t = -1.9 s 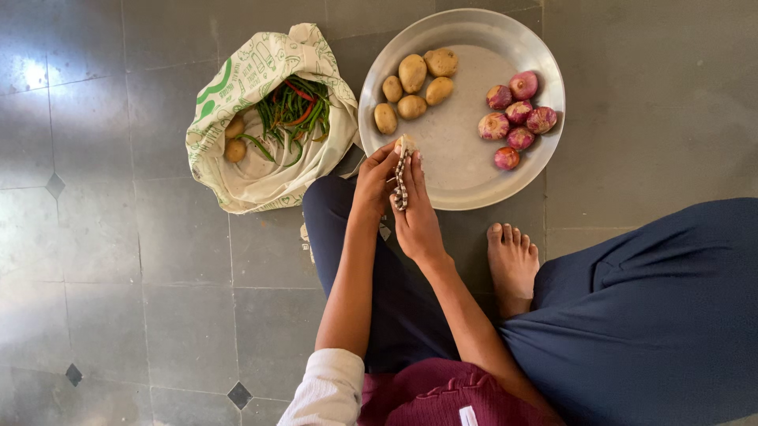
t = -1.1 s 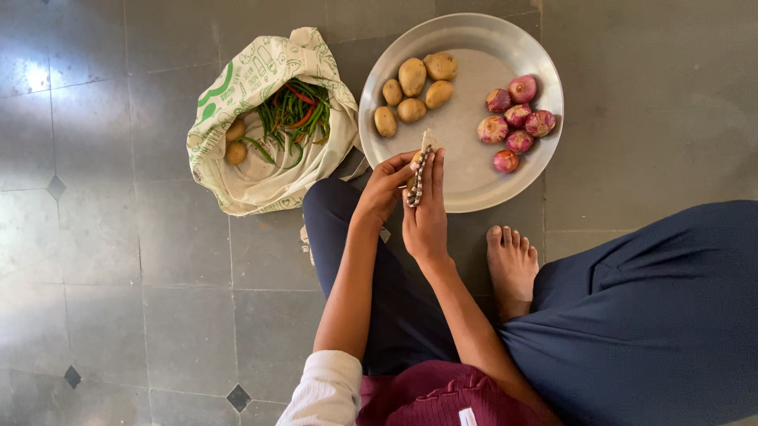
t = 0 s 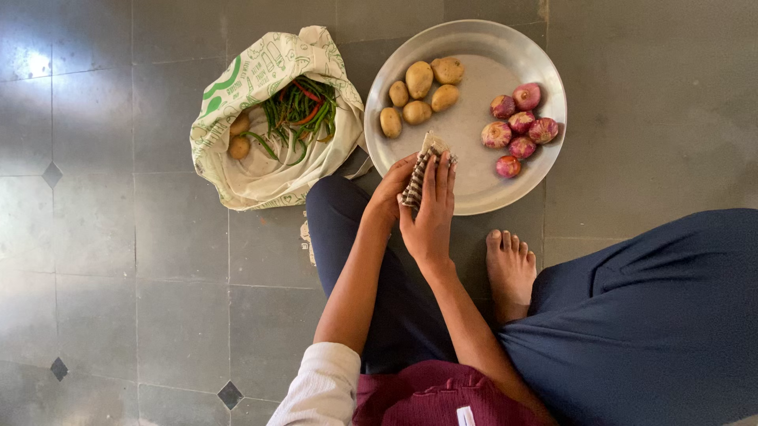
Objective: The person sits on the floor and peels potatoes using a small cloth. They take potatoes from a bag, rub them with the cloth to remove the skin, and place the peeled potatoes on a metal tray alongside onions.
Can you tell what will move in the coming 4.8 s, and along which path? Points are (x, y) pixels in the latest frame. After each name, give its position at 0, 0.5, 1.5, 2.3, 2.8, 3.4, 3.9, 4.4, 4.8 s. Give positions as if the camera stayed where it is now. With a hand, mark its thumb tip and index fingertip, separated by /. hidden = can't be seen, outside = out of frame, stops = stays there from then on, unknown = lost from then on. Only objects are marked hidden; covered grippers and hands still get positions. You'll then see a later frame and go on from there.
small striped cloth: (420, 173) (419, 169) (417, 148) (414, 157) (401, 167) (392, 159) (391, 153) (390, 158) (392, 150)
left hand: (420, 154)/(434, 154) (412, 151)/(433, 154) (406, 145)/(419, 138) (395, 140)/(411, 139) (393, 139)/(411, 138) (398, 149)/(416, 144) (389, 159)/(402, 147) (381, 150)/(390, 138) (387, 148)/(392, 134)
right hand: (403, 195)/(434, 158) (398, 197)/(430, 155) (343, 240)/(355, 195) (579, 353)/(576, 281) (415, 208)/(389, 160) (414, 183)/(388, 135) (410, 172)/(381, 122) (417, 177)/(376, 138) (416, 174)/(382, 124)

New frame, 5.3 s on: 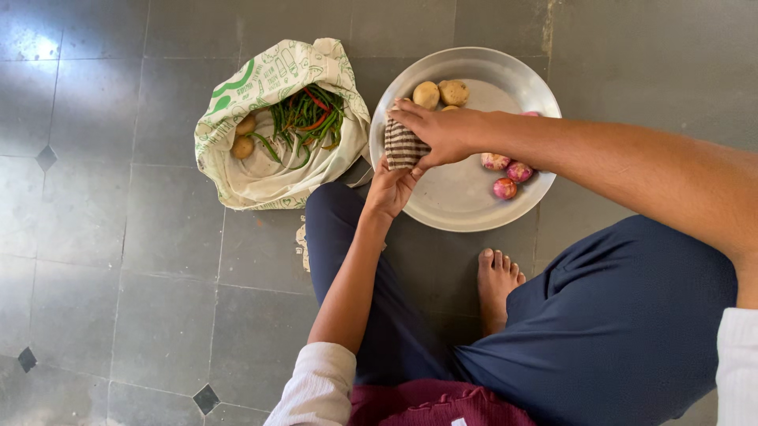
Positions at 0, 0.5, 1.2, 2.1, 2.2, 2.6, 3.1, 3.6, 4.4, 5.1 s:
small striped cloth: (403, 142) (400, 139) (396, 146) (395, 157) (396, 159) (396, 143) (392, 140) (394, 149) (403, 121) (401, 122)
left hand: (411, 162)/(411, 140) (396, 160)/(409, 155) (384, 153)/(399, 142) (383, 153)/(398, 143) (383, 153)/(399, 143) (390, 153)/(403, 139) (390, 152)/(400, 141) (384, 149)/(391, 138) (394, 150)/(404, 134) (393, 148)/(404, 129)
right hand: (423, 174)/(393, 111) (406, 167)/(402, 133) (406, 160)/(378, 125) (408, 171)/(375, 139) (411, 173)/(375, 140) (414, 152)/(382, 126) (410, 146)/(380, 119) (407, 155)/(378, 129) (406, 134)/(400, 110) (416, 122)/(395, 112)

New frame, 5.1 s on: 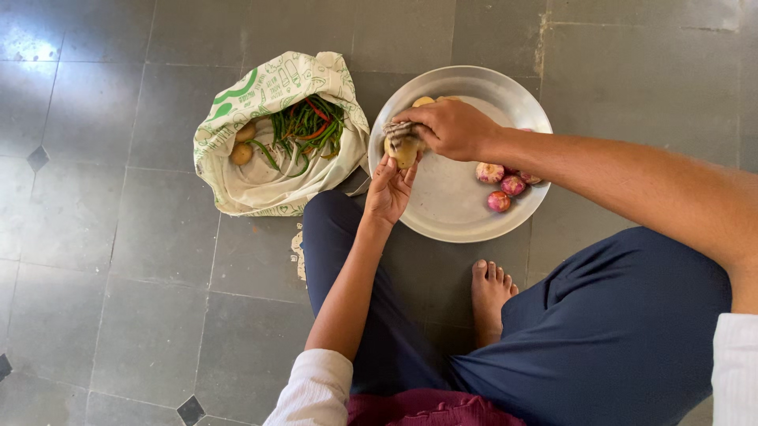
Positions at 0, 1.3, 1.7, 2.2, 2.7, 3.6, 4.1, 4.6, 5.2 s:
small striped cloth: (403, 131) (408, 149) (404, 162) (401, 165) (409, 168) (396, 167) (401, 169) (403, 172) (395, 172)
left hand: (393, 157)/(403, 140) (398, 162)/(403, 144) (397, 164)/(405, 151) (397, 161)/(404, 153) (416, 174)/(418, 158) (381, 159)/(396, 151) (395, 166)/(405, 157) (406, 171)/(411, 159) (388, 165)/(399, 155)
right hand: (417, 132)/(397, 121) (407, 152)/(392, 122) (406, 171)/(389, 130) (409, 176)/(384, 138) (403, 169)/(391, 136) (407, 178)/(376, 141) (411, 186)/(382, 145) (408, 183)/(384, 145) (410, 194)/(375, 150)

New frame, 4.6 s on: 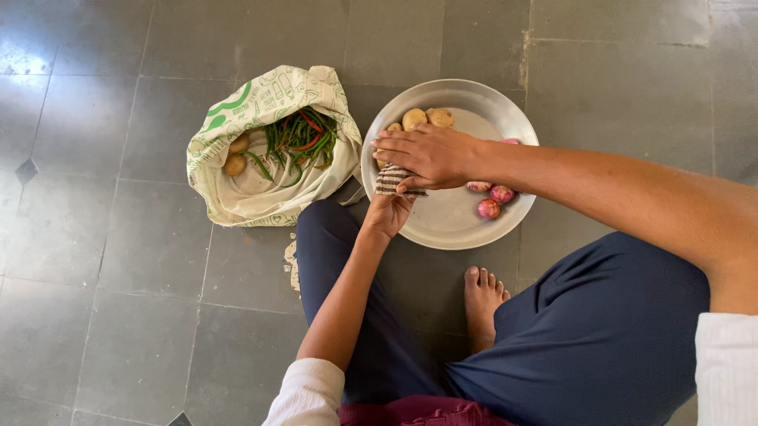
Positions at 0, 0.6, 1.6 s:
left hand: (400, 179)/(405, 167) (383, 173)/(393, 164) (404, 186)/(403, 169)

